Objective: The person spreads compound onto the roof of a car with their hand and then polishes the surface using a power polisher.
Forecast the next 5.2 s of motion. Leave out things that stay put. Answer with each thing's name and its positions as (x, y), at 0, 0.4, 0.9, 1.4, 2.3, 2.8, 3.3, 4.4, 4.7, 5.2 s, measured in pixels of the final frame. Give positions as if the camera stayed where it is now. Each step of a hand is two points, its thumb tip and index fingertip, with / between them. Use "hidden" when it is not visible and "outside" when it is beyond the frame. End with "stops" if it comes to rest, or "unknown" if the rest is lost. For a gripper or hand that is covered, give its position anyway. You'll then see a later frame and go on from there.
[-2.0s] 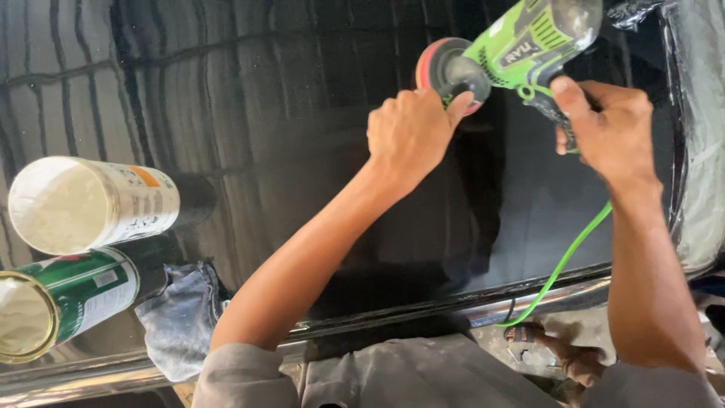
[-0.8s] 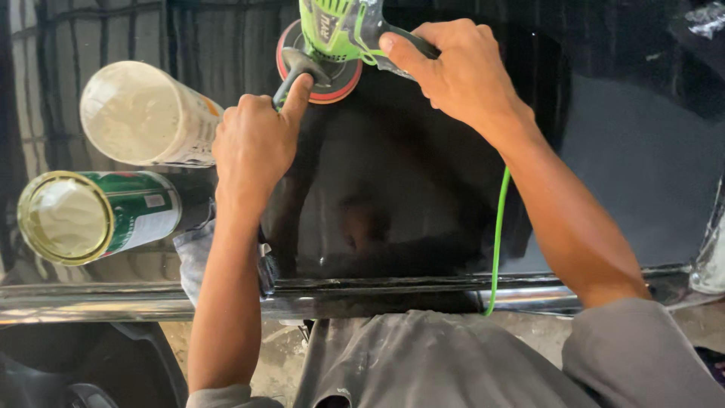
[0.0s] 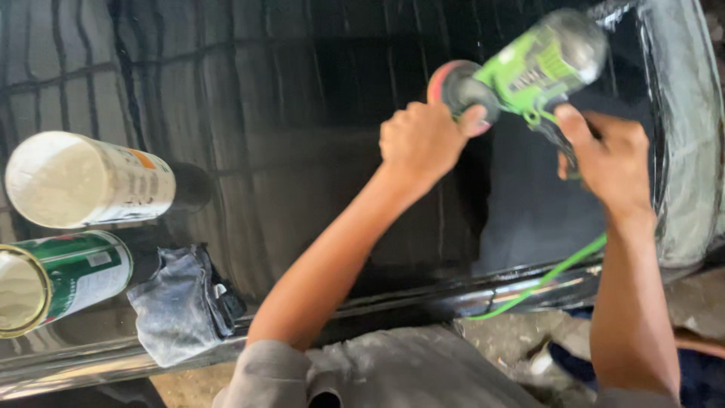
green power polisher with orange pad: (521, 79) (482, 79) (226, 103) (175, 230) (167, 227) (378, 141) (458, 191) (305, 299) (444, 301) (254, 367)
left hand: (484, 114)/(433, 130) (446, 119)/(401, 141) (218, 162)/(204, 199) (186, 287)/(187, 322) (174, 281)/(165, 315) (342, 183)/(307, 206) (419, 224)/(375, 241) (276, 356)/(250, 385) (391, 342)/(348, 360) outside
right hand: (562, 108)/(559, 138) (526, 121)/(529, 102) (285, 125)/(285, 91) (227, 257)/(215, 218) (221, 260)/(216, 222) (423, 180)/(431, 153) (504, 241)/(512, 213) (357, 351)/(369, 309) (493, 357)/(500, 336) outside/(291, 381)

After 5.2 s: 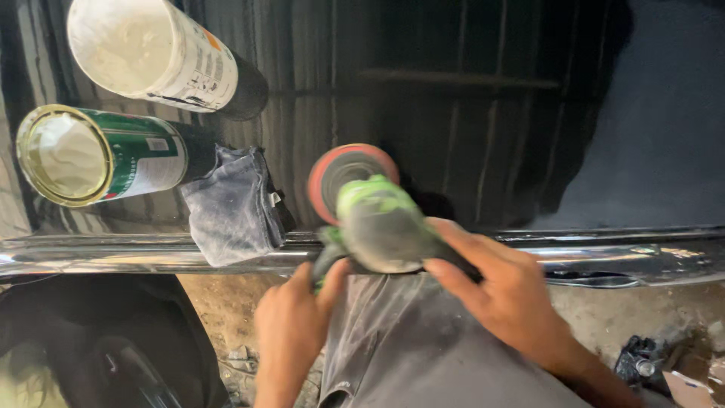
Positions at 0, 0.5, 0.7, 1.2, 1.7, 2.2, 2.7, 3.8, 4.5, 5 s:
green power polisher with orange pad: (376, 215) (429, 235) (533, 238) (617, 197) (698, 96) outside outside outside outside outside
left hand: (341, 268)/(311, 287) (385, 285)/(343, 295) (480, 264)/(428, 268) (566, 227)/(511, 230) (634, 131)/(568, 150) (674, 16)/(593, 42) outside (368, 7)/(338, 65) outside/(349, 39) (647, 18)/(580, 32)
right hand: (430, 270)/(437, 222) (480, 294)/(490, 259) (565, 304)/(570, 285) (657, 256)/(654, 252) outside/(724, 147) outside outside outside outside outside/(712, 59)

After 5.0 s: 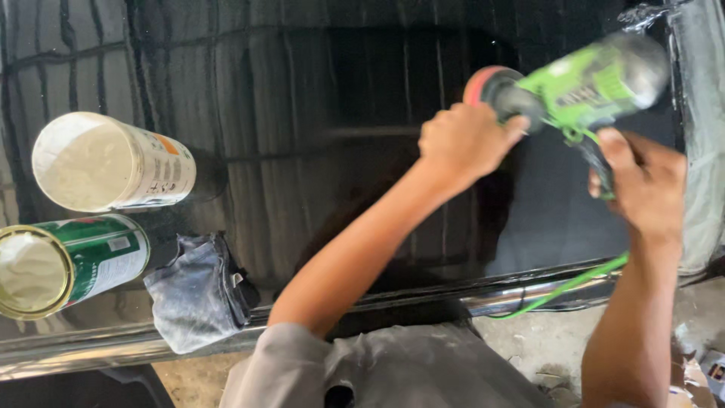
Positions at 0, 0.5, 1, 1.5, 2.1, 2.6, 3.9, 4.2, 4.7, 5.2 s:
green power polisher with orange pad: (564, 93) (530, 105) (369, 128) (275, 205) (582, 216) (466, 194) (498, 256) (318, 297) (424, 325) (450, 331)
left hand: (528, 124)/(479, 131) (486, 141)/(437, 161) (339, 185)/(303, 212) (261, 261)/(237, 298) (548, 237)/(500, 246) (423, 242)/(380, 264) (445, 294)/(399, 307) (291, 360)/(266, 381) (375, 385)/(333, 385) (402, 385)/(356, 381)
right hand: (608, 133)/(594, 154) (569, 140)/(560, 155) (420, 160)/(422, 150) (342, 234)/(350, 207) (624, 262)/(604, 266) (504, 234)/(511, 237) (532, 303)/(540, 292) (370, 345)/(384, 315) (468, 388)/(479, 369) (482, 392)/(487, 394)

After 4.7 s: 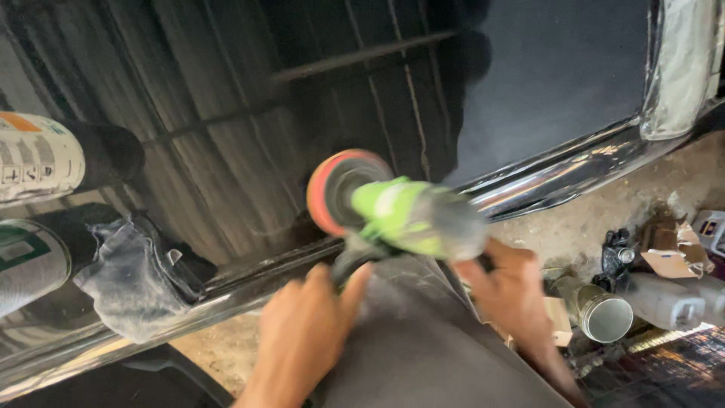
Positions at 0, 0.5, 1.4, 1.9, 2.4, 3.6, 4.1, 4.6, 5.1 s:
green power polisher with orange pad: (399, 213) (427, 213) (410, 235) (285, 280) (471, 187) (327, 235) (452, 189) (250, 265) (389, 178)
left hand: (362, 280)/(323, 294) (387, 270)/(342, 282) (369, 290)/(330, 308) (280, 338)/(254, 350) (425, 237)/(382, 258) (307, 297)/(276, 311) (406, 237)/(361, 253) (249, 326)/(235, 336) (344, 236)/(305, 259)
right hand: (454, 258)/(462, 240) (472, 263)/(478, 266) (461, 268)/(472, 266) (343, 304)/(349, 271) (515, 233)/(514, 248) (389, 267)/(395, 245) (497, 239)/(506, 248) (307, 283)/(319, 247) (442, 224)/(452, 200)

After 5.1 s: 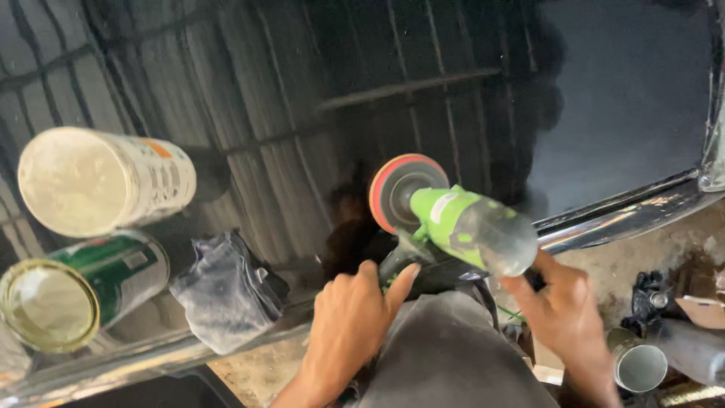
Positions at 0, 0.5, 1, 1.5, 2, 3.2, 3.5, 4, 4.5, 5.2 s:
green power polisher with orange pad: (455, 221) (399, 220) (434, 206) (448, 136) (490, 77) (598, 8) (557, 16) (587, 5) (497, 41) (483, 54)
left hand: (412, 272)/(370, 288) (354, 267)/(316, 278) (391, 251)/(350, 265) (416, 192)/(375, 220) (466, 125)/(423, 163) (569, 42)/(514, 83) (536, 51)/(486, 90) (554, 39)/(500, 75) (477, 81)/(437, 118) (455, 110)/(416, 138)
right hand: (501, 270)/(511, 246) (441, 270)/(456, 255) (476, 252)/(491, 236) (506, 175)/(511, 156) (540, 109)/(543, 102) (647, 40)/(646, 50) (606, 53)/(605, 52) (633, 32)/(633, 47) (550, 70)/(553, 63) (511, 86)/(494, 58)

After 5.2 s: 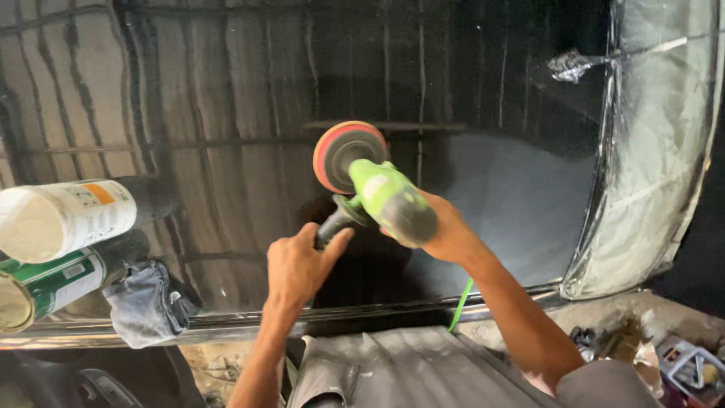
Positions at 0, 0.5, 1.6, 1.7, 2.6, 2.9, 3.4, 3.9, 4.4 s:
green power polisher with orange pad: (379, 190) (444, 176) (578, 182) (586, 197) (602, 212) (686, 277) outside outside outside
left hand: (347, 232)/(315, 244) (185, 199)/(149, 200) (5, 305)/(23, 273) outside/(13, 271) (214, 222)/(210, 199) (479, 247)/(485, 198) (555, 279)/(579, 224) (542, 265)/(545, 251) (564, 311)/(603, 287)
right hand: (386, 231)/(386, 198) (417, 212)/(430, 196) (510, 241)/(515, 228) (544, 263)/(551, 252) (546, 253)/(550, 254) (622, 266)/(621, 256) (684, 358)/(696, 357) (699, 363)/(703, 365) (685, 397)/(690, 397)

